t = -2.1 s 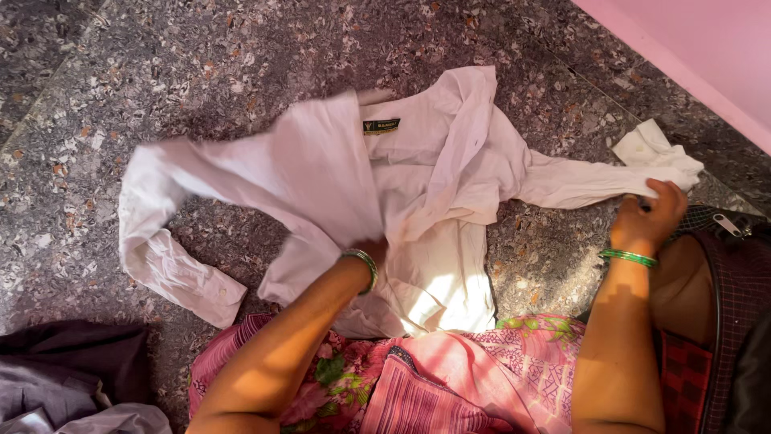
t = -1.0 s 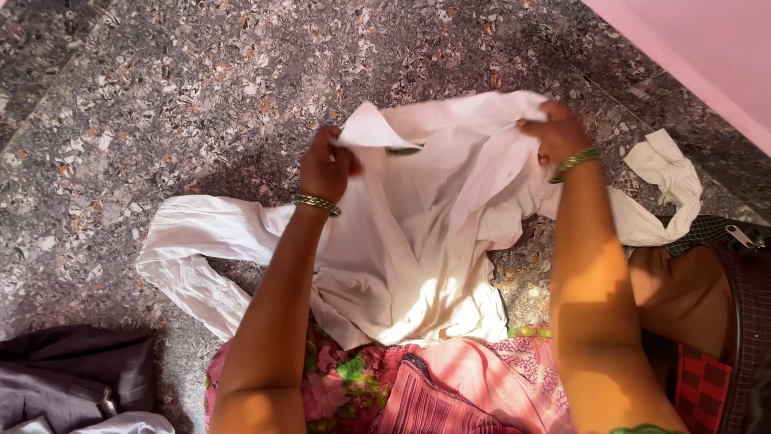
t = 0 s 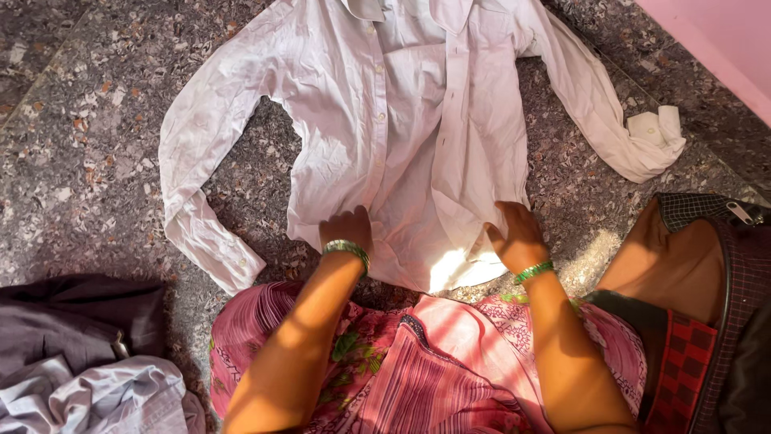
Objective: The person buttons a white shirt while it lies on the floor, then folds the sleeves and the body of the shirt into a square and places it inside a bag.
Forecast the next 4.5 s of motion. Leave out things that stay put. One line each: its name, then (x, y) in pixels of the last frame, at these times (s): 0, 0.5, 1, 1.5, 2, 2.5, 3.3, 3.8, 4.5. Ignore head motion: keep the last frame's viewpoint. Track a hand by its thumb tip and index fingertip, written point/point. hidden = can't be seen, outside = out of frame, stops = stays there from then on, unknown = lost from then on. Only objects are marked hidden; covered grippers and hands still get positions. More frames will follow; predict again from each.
white long-sleeved shirt: (410, 139) (413, 136) (415, 133) (406, 136) (399, 139) (412, 143) (412, 147) (411, 149) (421, 151)
left hand: (365, 233)/(357, 221) (389, 288)/(386, 272) (423, 302)/(419, 288) (350, 207)/(341, 208) (363, 220)/(343, 205) (368, 221)/(354, 218) (364, 243)/(362, 238) (391, 235)/(389, 231) (440, 229)/(433, 227)
right hand: (487, 226)/(496, 203) (468, 237)/(473, 213) (481, 237)/(474, 217) (461, 247)/(468, 236) (443, 246)/(433, 241) (495, 278)/(498, 276) (451, 218)/(464, 209) (469, 212)/(470, 209) (449, 223)/(457, 210)

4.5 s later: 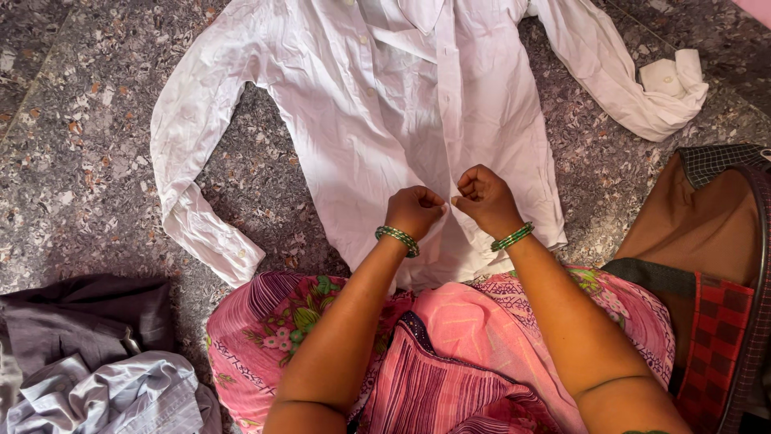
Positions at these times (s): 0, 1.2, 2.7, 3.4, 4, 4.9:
white long-sleeved shirt: (422, 127) (425, 131) (419, 138) (422, 141) stops
left hand: (444, 207)/(437, 206) (445, 210)/(440, 210) (439, 216)/(442, 210) (447, 217)/(444, 212) (446, 219)/(444, 215) (448, 221)/(444, 220)
right hand: (453, 201)/(462, 186) (451, 214)/(457, 200) (443, 228)/(453, 201) (458, 218)/(461, 204) (454, 219)/(460, 209) (455, 225)/(456, 212)

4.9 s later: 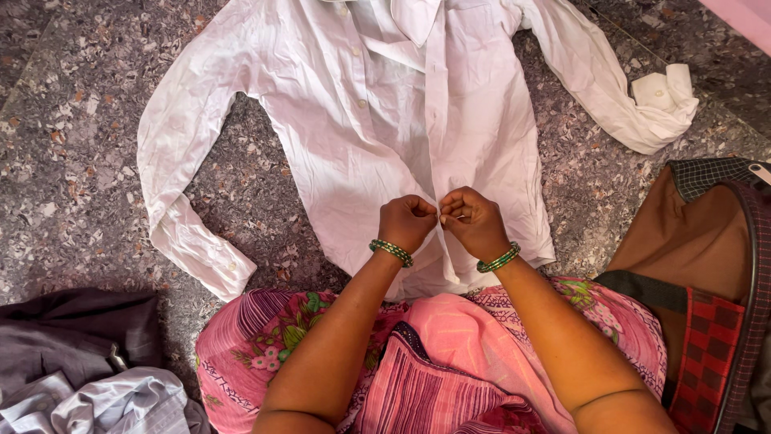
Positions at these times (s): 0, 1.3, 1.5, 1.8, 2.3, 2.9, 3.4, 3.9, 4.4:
white long-sleeved shirt: (411, 136) (406, 134) (406, 134) (402, 135) (407, 147) (404, 153) (408, 156) stops
left hand: (435, 214)/(431, 214) (430, 245)/(417, 232) (416, 259)/(416, 236) (409, 273)/(408, 261) (419, 226)/(412, 223) (400, 208)/(387, 190) (400, 218)/(389, 208) (392, 220)/(387, 214) (390, 226)/(386, 215)
right hand: (442, 218)/(444, 205) (453, 205)/(458, 200) (449, 206)/(453, 204) (447, 207)/(450, 194) (449, 222)/(449, 219) (429, 216)/(429, 201) (448, 212)/(451, 202) (445, 204)/(445, 199) (446, 200)/(449, 200)

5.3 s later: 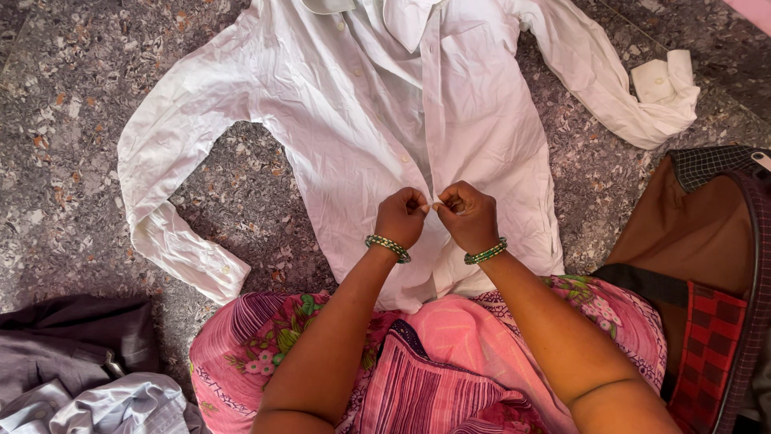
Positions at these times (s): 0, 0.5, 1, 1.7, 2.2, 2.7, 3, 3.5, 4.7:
white long-sleeved shirt: (413, 147) (411, 150) (411, 148) (413, 151) (413, 152) (410, 149) (412, 150) (422, 161) (422, 175)
left hand: (426, 206)/(423, 207) (424, 209)/(423, 210) (424, 206)/(423, 207) (427, 211)/(425, 214) (427, 212)/(419, 216) (420, 208)/(413, 216) (423, 210)/(414, 211) (430, 254)/(426, 241) (416, 211)/(418, 208)
right hand: (436, 205)/(442, 200) (434, 207)/(440, 204) (435, 207)/(439, 204) (431, 215)/(436, 201) (433, 213)/(434, 204) (427, 216)/(430, 205) (435, 210)/(434, 208) (443, 239)/(449, 241) (446, 217)/(444, 200)

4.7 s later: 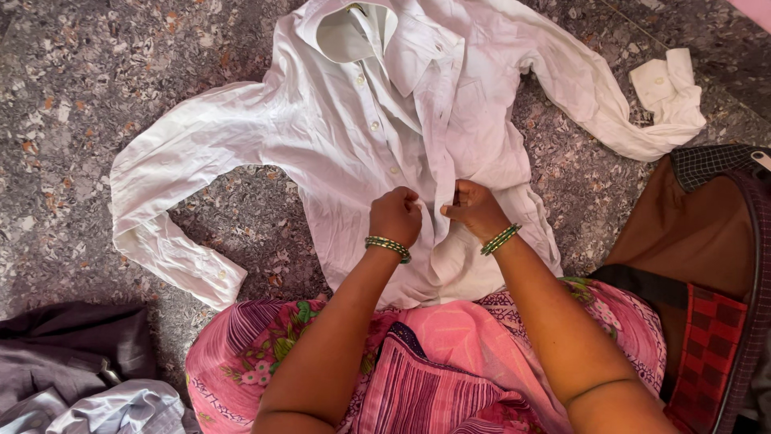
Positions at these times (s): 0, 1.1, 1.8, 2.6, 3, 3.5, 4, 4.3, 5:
white long-sleeved shirt: (419, 166) (423, 172) (423, 174) (433, 190) stops
left hand: (412, 203)/(414, 200) (427, 211)/(427, 210) (431, 216)/(424, 220) (429, 263)/(424, 255) (413, 219)/(413, 213) (416, 223)/(419, 218) (429, 213)/(426, 208) stops
right hand: (442, 210)/(440, 193) (444, 214)/(444, 206) (438, 222)/(438, 214) (437, 220)/(444, 215) (441, 215)/(443, 213) (438, 218)/(444, 215) (437, 214)/(448, 209) (435, 217)/(444, 212) (437, 219)/(444, 216)

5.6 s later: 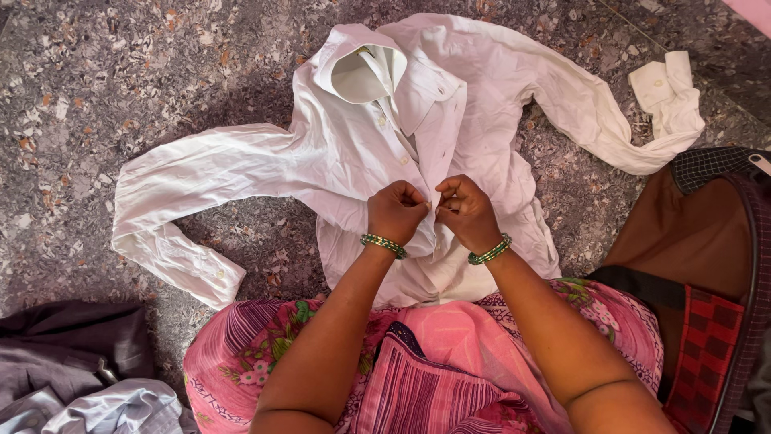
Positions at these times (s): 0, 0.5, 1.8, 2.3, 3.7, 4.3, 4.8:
white long-sleeved shirt: (428, 177) (430, 180) (436, 191) (435, 192) (443, 191) stops
left hand: (425, 203)/(418, 202) (433, 205)/(424, 208) (441, 234)/(435, 227) (421, 201)/(422, 196) (441, 197)/(441, 191) stops
right hand: (437, 213)/(439, 191) (432, 216)/(443, 185) (447, 195)/(451, 194) (456, 187)/(457, 185) (451, 203)/(460, 200) stops

